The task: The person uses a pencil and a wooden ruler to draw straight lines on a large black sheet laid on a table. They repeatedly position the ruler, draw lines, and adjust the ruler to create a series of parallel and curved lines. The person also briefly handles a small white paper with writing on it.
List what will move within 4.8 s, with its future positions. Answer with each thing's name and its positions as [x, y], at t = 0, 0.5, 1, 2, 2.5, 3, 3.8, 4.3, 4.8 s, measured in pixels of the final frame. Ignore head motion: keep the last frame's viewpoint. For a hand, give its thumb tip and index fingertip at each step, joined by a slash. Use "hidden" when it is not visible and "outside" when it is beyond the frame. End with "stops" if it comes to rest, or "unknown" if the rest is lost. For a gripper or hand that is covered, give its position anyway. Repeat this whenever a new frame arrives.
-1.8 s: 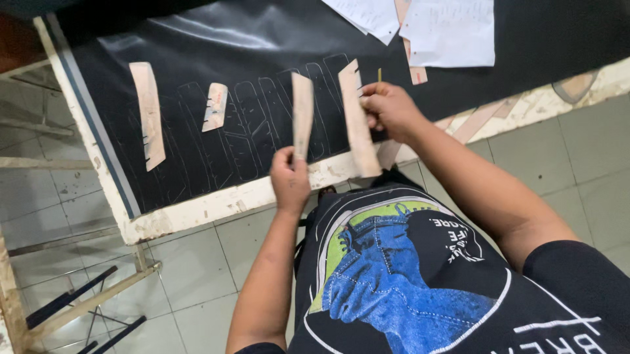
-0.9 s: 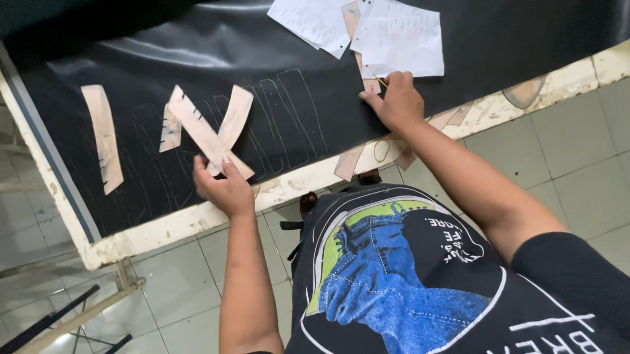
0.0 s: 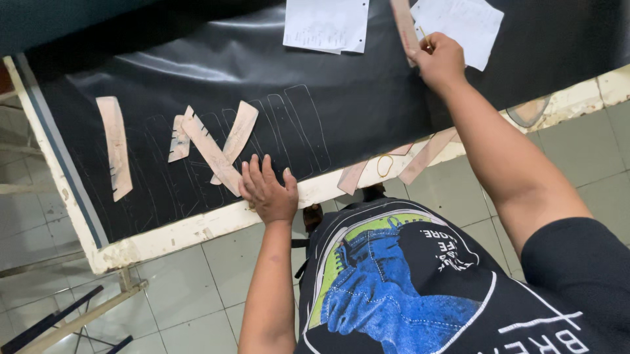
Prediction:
straight wooden ruler with red writing: [405, 25] [338, 120] [337, 120] [336, 121] [337, 121] [335, 116] [338, 119] stops
thin yellow pencil: [424, 37] [359, 135] [351, 130] [351, 132] [351, 132] [329, 98] hidden hidden [336, 77]
white paper with handwriting: [459, 28] [453, 49] stops
left hand: [287, 172]/[266, 157] [320, 159]/[313, 135] [337, 154]/[329, 120] [338, 153]/[329, 122] [340, 153]/[330, 121] [354, 145]/[335, 117] [352, 145]/[351, 135] [347, 135]/[350, 122] [341, 151]/[337, 113]
right hand: [403, 43]/[412, 46] [353, 145]/[360, 137] [352, 146]/[346, 125] [352, 146]/[345, 126] [352, 146]/[345, 125] [335, 105]/[338, 102] [318, 98]/[321, 95] [313, 75]/[314, 72] [333, 69]/[333, 68]

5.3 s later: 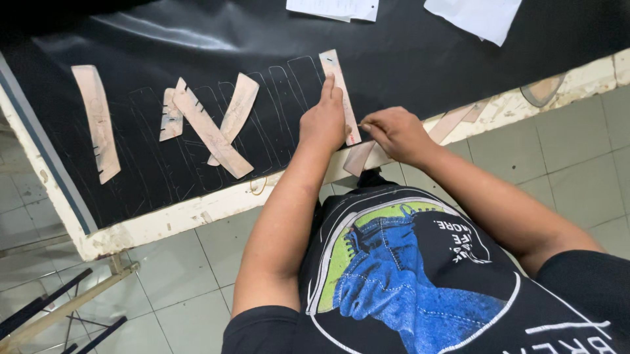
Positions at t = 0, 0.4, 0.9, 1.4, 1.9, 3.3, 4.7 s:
thin yellow pencil: [362, 125] [358, 143] [354, 144] [345, 134] [365, 102] [365, 115] hidden
left hand: [347, 132]/[337, 93] [347, 137]/[335, 90] [346, 137]/[334, 86] [337, 117]/[336, 96] [328, 130]/[319, 91] [349, 134]/[340, 88] [347, 122]/[346, 81]
right hand: [365, 128]/[364, 125] [370, 143]/[368, 139] [364, 152]/[358, 146] [349, 143]/[349, 139] [366, 110]/[363, 103] [366, 136]/[360, 107] [351, 38]/[348, 40]

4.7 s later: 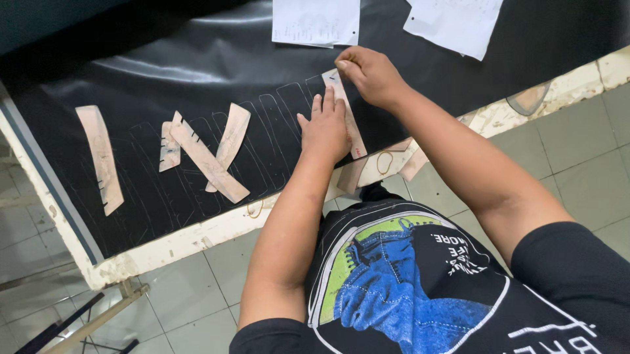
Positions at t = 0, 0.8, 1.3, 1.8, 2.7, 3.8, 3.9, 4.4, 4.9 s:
thin yellow pencil: hidden [336, 66] [359, 114] [369, 153] hidden [375, 111] stops
left hand: [343, 138]/[339, 99] [342, 138]/[339, 100] [345, 141]/[340, 101] [346, 141]/[338, 97] [351, 154]/[352, 118] [357, 137]/[346, 99] [357, 138]/[346, 101] [357, 138]/[348, 102] [359, 138]/[353, 107]
right hand: [340, 60]/[338, 62] [332, 57]/[333, 56] [361, 114]/[361, 112] [377, 156]/[375, 151] [370, 131]/[357, 112] [371, 129]/[363, 105] [374, 133]/[363, 105] stops

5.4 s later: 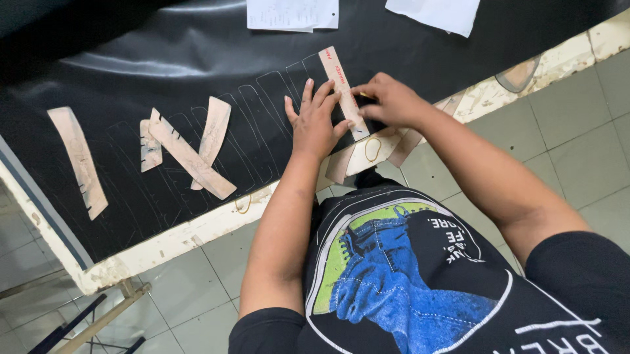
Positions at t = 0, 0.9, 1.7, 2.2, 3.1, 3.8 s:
thin yellow pencil: [365, 94] [324, 47] [337, 44] [368, 114] [364, 118] hidden
left hand: [351, 126]/[338, 94] [351, 127]/[337, 79] [350, 128]/[341, 78] [352, 128]/[340, 84] [346, 123]/[330, 89] [351, 121]/[344, 82]
right hand: [358, 111]/[349, 89] [325, 36]/[324, 37] [334, 35]/[336, 33] [372, 118]/[371, 113] [357, 133]/[359, 109] [369, 122]/[363, 96]

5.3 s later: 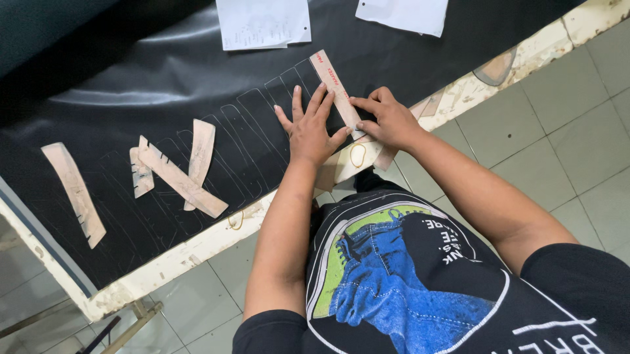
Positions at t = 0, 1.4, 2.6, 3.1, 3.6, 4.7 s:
thin yellow pencil: hidden [362, 90] [326, 48] [352, 93] [375, 133] [336, 96]
left hand: [350, 134]/[331, 93] [348, 130]/[332, 95] [343, 128]/[334, 98] [346, 130]/[333, 95] [345, 128]/[332, 94] [318, 106]/[330, 91]
right hand: [361, 127]/[352, 101] [363, 96]/[359, 88] [323, 37]/[324, 36] [361, 104]/[361, 101] [378, 134]/[377, 132] [337, 104]/[339, 101]

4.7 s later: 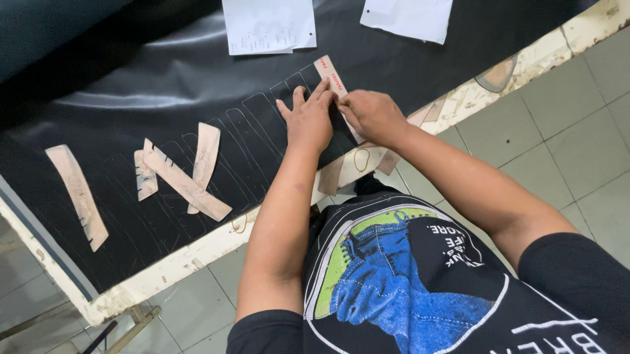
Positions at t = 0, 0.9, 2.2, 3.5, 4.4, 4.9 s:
straight wooden ruler with red writing: [338, 94] [336, 91] [317, 105] [271, 143] [117, 202] [136, 200]
thin yellow pencil: [339, 101] [360, 113] [340, 115] [298, 159] [263, 166] [248, 155]
curved tan template strip: [205, 163] [205, 163] [173, 136] hidden hidden hidden
long pointed tan template with notches: [184, 183] [184, 183] [174, 147] [241, 170] [96, 204] [112, 207]
short tan template with notches: [146, 176] [146, 176] [146, 176] [226, 181] hidden hidden
left hand: [321, 111]/[333, 96] [292, 182]/[286, 165] [193, 154]/[183, 147] [263, 183]/[268, 173] [135, 226]/[133, 224] [147, 224]/[149, 218]
right hand: [340, 109]/[342, 106] [348, 128]/[357, 116] [324, 134]/[336, 113] [296, 173]/[295, 165] [265, 155]/[263, 164] [234, 155]/[238, 152]

